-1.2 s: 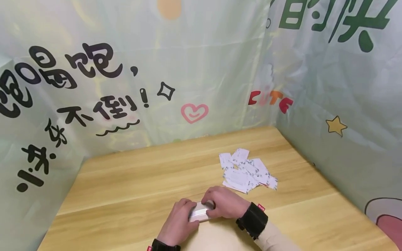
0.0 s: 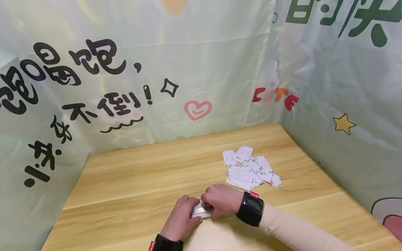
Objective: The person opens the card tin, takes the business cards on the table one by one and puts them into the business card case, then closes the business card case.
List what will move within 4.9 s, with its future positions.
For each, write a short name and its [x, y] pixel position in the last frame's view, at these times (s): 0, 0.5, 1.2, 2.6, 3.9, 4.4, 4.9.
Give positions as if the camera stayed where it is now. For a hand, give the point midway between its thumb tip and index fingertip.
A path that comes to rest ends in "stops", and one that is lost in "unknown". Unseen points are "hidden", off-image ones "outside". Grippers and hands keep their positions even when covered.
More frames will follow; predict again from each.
business card case: [201, 211] [200, 210] [205, 205] [209, 203] [208, 203] [209, 204] [209, 209]
white floral business card: hidden hidden hidden [246, 171] [217, 182] [211, 186] [208, 196]
left hand: [203, 211] [204, 211] [200, 203] [204, 209] [204, 204] stops
right hand: [215, 211] [215, 210] [213, 193] [248, 174] [227, 183] [223, 189] [220, 194]

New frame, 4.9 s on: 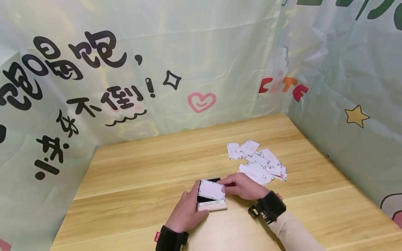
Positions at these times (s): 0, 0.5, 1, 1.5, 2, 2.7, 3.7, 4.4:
business card case: [212, 203] [212, 204] [213, 203] [212, 201] [212, 198] hidden [212, 195] [212, 195]
white floral business card: [212, 190] [211, 192] [211, 195] stops
left hand: [207, 196] [207, 196] [208, 199] [210, 205] [209, 204] unknown
right hand: [223, 188] [222, 190] [225, 193] [225, 195] [225, 195] [249, 165] [256, 162] [256, 158]

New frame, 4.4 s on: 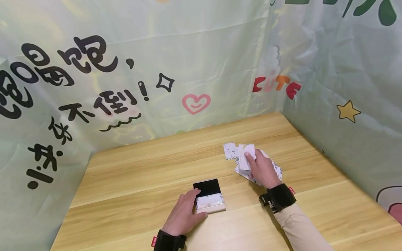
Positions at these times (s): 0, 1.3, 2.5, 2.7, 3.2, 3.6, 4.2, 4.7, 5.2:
business card case: [209, 196] [209, 197] [211, 206] [211, 207] [211, 205] [211, 201] [211, 199] stops
white business card: [247, 157] [218, 178] [210, 195] [210, 193] [211, 197] stops
right hand: [251, 158] [228, 178] [220, 192] [221, 192] [221, 195] [222, 198] [223, 198] [229, 179] [257, 165]

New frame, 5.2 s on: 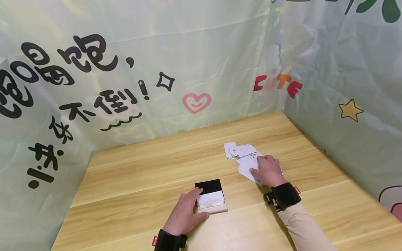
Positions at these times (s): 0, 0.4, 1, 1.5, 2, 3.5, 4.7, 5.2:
white floral business card: hidden [246, 150] [248, 160] [240, 158] [224, 172] [211, 198] stops
right hand: [258, 164] [257, 162] [258, 160] [249, 161] [234, 171] [224, 196] [257, 165] [260, 159]

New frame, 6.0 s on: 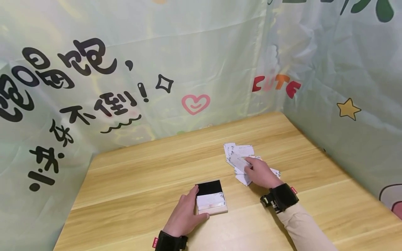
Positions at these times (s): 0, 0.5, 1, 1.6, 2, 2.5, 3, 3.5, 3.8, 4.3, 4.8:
business card case: [211, 197] [211, 199] [212, 205] [212, 198] [212, 198] [212, 198] [212, 198] [212, 198] [212, 197] [212, 199] [213, 207]
white floral business card: [239, 162] [216, 181] [211, 197] [212, 200] [212, 199] [212, 199] [212, 199] [212, 199] [212, 199] [212, 199] hidden
white floral business card: hidden hidden [245, 168] [245, 168] [245, 168] [245, 167] [244, 167] [241, 167] [233, 165] [215, 182] [212, 194]
right hand: [248, 164] [227, 179] [220, 195] [224, 198] [224, 192] [254, 166] [256, 163] [250, 162] [243, 166] [227, 181] [224, 193]

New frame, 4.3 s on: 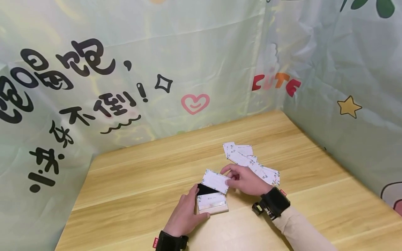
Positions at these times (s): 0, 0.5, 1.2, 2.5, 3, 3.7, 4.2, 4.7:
white floral business card: [215, 181] [212, 194] [212, 199] stops
white floral business card: hidden hidden hidden hidden hidden [244, 155] [242, 159] [229, 173]
right hand: [227, 180] [224, 192] [222, 195] [234, 174] [250, 168] [256, 155] [251, 159] [236, 170]

